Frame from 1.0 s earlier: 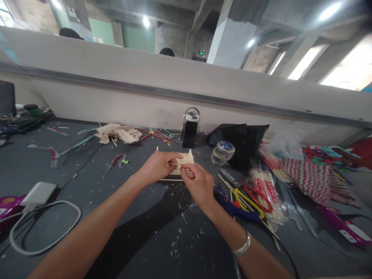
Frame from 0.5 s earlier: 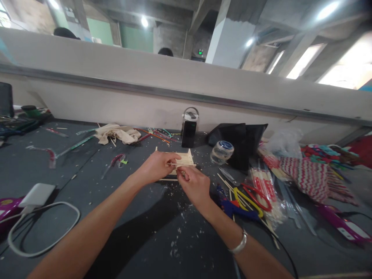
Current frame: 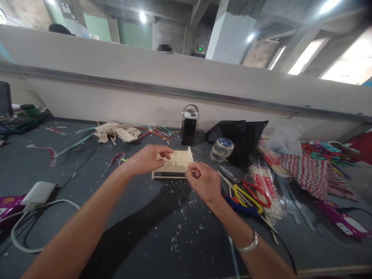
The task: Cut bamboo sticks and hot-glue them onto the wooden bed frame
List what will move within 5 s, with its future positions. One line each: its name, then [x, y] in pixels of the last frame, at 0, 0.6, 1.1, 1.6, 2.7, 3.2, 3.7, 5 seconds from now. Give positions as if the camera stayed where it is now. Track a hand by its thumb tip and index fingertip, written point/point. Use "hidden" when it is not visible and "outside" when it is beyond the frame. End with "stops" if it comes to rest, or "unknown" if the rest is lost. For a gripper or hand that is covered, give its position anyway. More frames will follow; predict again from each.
left hand: [162, 161]/[174, 153] [161, 163]/[173, 155] [172, 163]/[176, 161] [172, 163]/[177, 165] [172, 162]/[176, 164] [171, 162]/[176, 164] [168, 163]/[174, 162] [149, 148]/[150, 153]
right hand: [192, 170]/[190, 174] [181, 168]/[179, 170] [178, 167]/[176, 169] [178, 165]/[176, 169] [180, 166]/[176, 171] [179, 166]/[176, 170] [181, 169]/[179, 169] [195, 165]/[191, 169]

